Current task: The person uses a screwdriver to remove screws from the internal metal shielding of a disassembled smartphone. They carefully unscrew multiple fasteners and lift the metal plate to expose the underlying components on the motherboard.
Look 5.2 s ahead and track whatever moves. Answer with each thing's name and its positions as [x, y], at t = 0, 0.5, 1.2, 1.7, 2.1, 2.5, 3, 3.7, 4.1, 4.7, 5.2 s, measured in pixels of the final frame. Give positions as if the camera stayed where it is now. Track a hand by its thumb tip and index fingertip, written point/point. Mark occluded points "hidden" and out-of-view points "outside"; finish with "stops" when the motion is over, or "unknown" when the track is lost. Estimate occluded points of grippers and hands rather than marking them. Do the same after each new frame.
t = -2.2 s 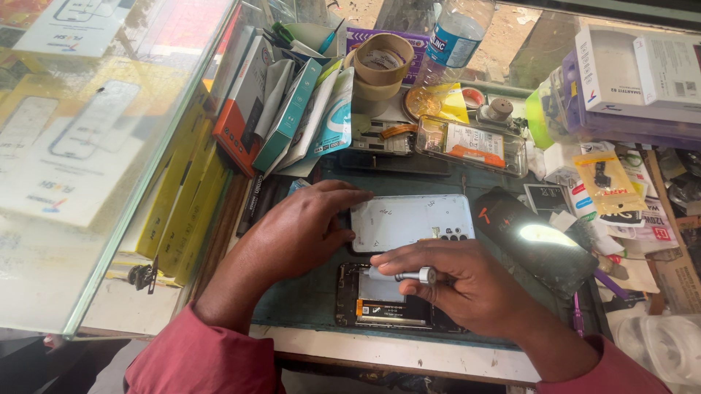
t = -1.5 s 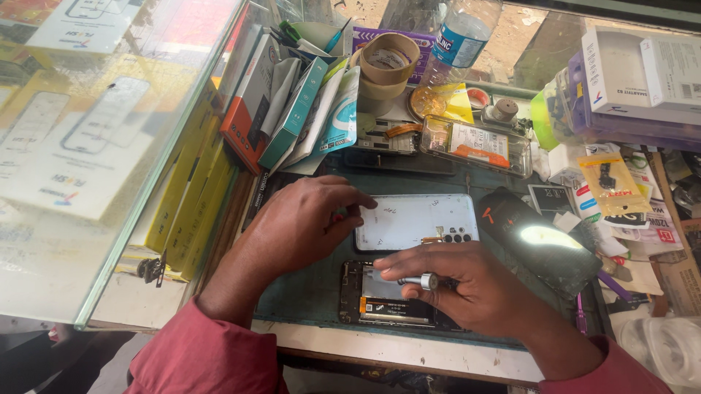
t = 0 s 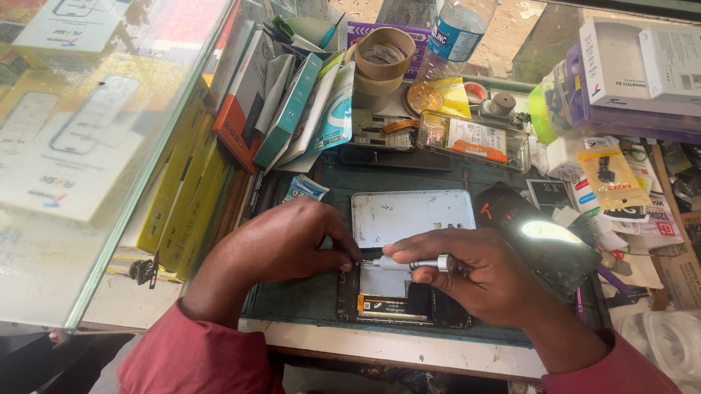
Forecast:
silver precision screwdriver: [414, 263] [425, 252] [430, 247] [439, 239] [464, 227] [463, 228] [462, 224] [488, 244] [465, 251] [460, 251] [452, 257]
left hand: [346, 267]/[359, 260] [363, 269]/[363, 255] [365, 264]/[371, 252] [376, 250]/[380, 244] [390, 237]/[395, 230] [394, 238]/[398, 232] [403, 258]/[408, 247] [393, 282]/[388, 264] [331, 370]/[318, 354] [317, 386]/[304, 372] [343, 352]/[330, 337]
right hand: [417, 277]/[400, 258] [436, 258]/[419, 239] [439, 254]/[422, 236] [451, 244]/[433, 227] [478, 231]/[460, 213] [469, 239]/[458, 216] [461, 240]/[479, 186] [482, 259]/[486, 211] [462, 262]/[462, 225] [457, 262]/[456, 229] [455, 272]/[450, 232]

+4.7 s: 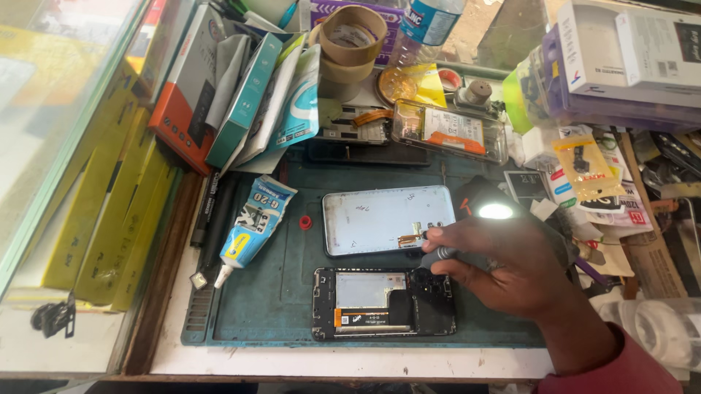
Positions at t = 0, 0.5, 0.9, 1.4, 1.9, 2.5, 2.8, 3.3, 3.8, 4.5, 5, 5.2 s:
silver precision screwdriver: [438, 256] [430, 264] [434, 261] [435, 260] [434, 259] [438, 254] [436, 261] [440, 262] [448, 248] [451, 245] [468, 241] [478, 239]
left hand: outside [312, 384]/[296, 367] [341, 309]/[325, 290] [316, 300]/[311, 269] [312, 318]/[295, 289] [310, 321]/[291, 292] [310, 322]/[292, 294] [312, 321]/[291, 293] [311, 304]/[307, 276] [313, 283]/[302, 282] [358, 283]/[340, 272] [370, 297]/[365, 286]
right hand: [435, 267]/[434, 232] [432, 278]/[427, 236] [434, 274]/[428, 231] [431, 277]/[425, 236] [434, 275]/[426, 234] [430, 274]/[427, 229] [434, 273]/[425, 231] [425, 284]/[427, 241] [432, 267]/[435, 221] [430, 263]/[443, 219] [446, 259]/[472, 202] [460, 259]/[495, 195]

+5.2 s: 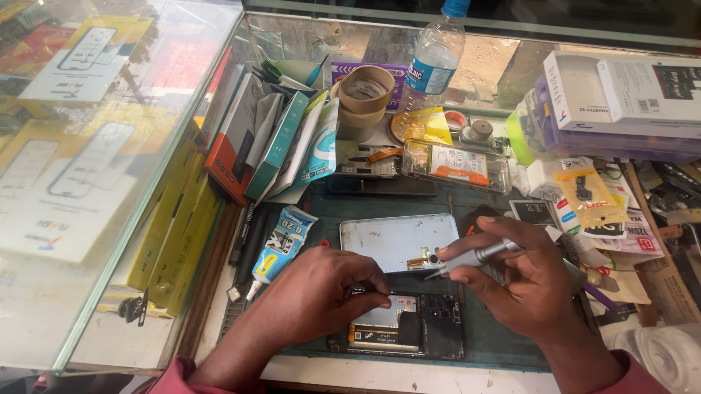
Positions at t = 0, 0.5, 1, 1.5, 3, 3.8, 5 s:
silver precision screwdriver: [474, 257] [469, 279] [461, 280] [453, 282] [442, 333] hidden [439, 339]
left hand: [382, 307]/[378, 298] [397, 292]/[406, 300] [401, 286]/[405, 304] [399, 286]/[399, 305] [385, 374]/[393, 294] stops
right hand: [461, 276]/[484, 218] [458, 303]/[484, 247] [450, 301]/[474, 246] [446, 295]/[459, 252] [451, 353]/[424, 321] [445, 364]/[420, 333] [435, 364]/[422, 333]

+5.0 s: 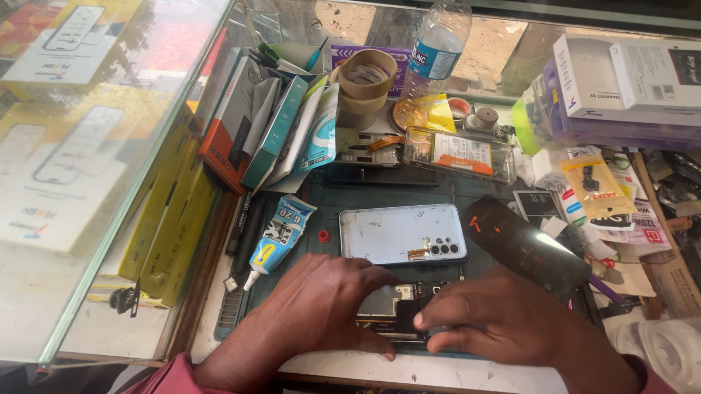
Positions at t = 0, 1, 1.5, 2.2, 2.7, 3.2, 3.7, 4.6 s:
silver precision screwdriver: [440, 331] [441, 330] [442, 326] [460, 272] [454, 276] [453, 278] [454, 279] [484, 274]
left hand: [388, 362]/[394, 284] [387, 365]/[391, 285] [389, 365]/[394, 287] [327, 287]/[327, 278] [332, 286]/[328, 282] [326, 291]/[332, 284] [331, 287]/[326, 285] [387, 312]/[389, 303]
right hand: [436, 356]/[424, 324] [444, 356]/[423, 322] [437, 351]/[428, 315] [441, 292]/[449, 251] [436, 297]/[442, 253] [435, 299]/[440, 255] [435, 300]/[441, 255] [467, 296]/[491, 239]

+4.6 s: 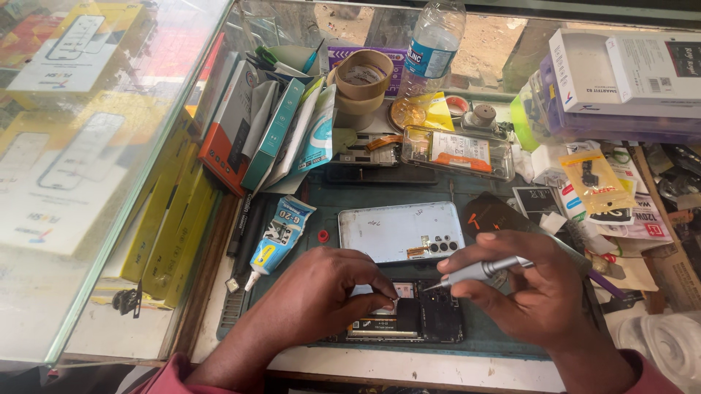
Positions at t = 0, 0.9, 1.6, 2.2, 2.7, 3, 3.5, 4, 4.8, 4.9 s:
silver precision screwdriver: [480, 270] [461, 286] [459, 287] [446, 290] [445, 292] [460, 279] [477, 258] [474, 259] [481, 265] [475, 261]
left hand: [384, 310]/[387, 301] [386, 295]/[406, 298] [396, 290]/[400, 300] [395, 287]/[393, 302] [397, 295]/[400, 300] [392, 284]/[407, 279] [369, 274]/[385, 263] [367, 268]/[381, 256] [351, 258]/[366, 246] [353, 258]/[362, 250]
right hand: [464, 293]/[486, 236] [446, 308]/[461, 261] [446, 306]/[462, 266] [443, 307]/[454, 272] [439, 311]/[449, 271] [445, 295]/[437, 266] [466, 277]/[459, 234] [460, 277]/[453, 238] [469, 286]/[454, 236] [476, 289]/[455, 239]

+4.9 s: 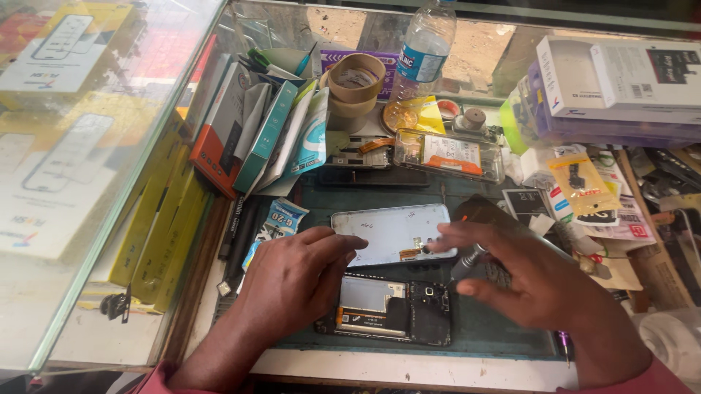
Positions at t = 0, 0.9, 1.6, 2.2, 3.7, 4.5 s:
silver precision screwdriver: [469, 262] [457, 264] [463, 267] [462, 266] [480, 251] [480, 254]
left hand: [348, 258]/[358, 250] [351, 338]/[356, 276] [348, 344]/[348, 281] [350, 345]/[348, 283] [328, 311]/[327, 272] [392, 288]/[385, 294]
right hand: [470, 289]/[448, 240] [451, 289]/[442, 246] [455, 293]/[448, 256] [450, 294]/[441, 246] [459, 267]/[472, 227] [466, 273]/[483, 221]

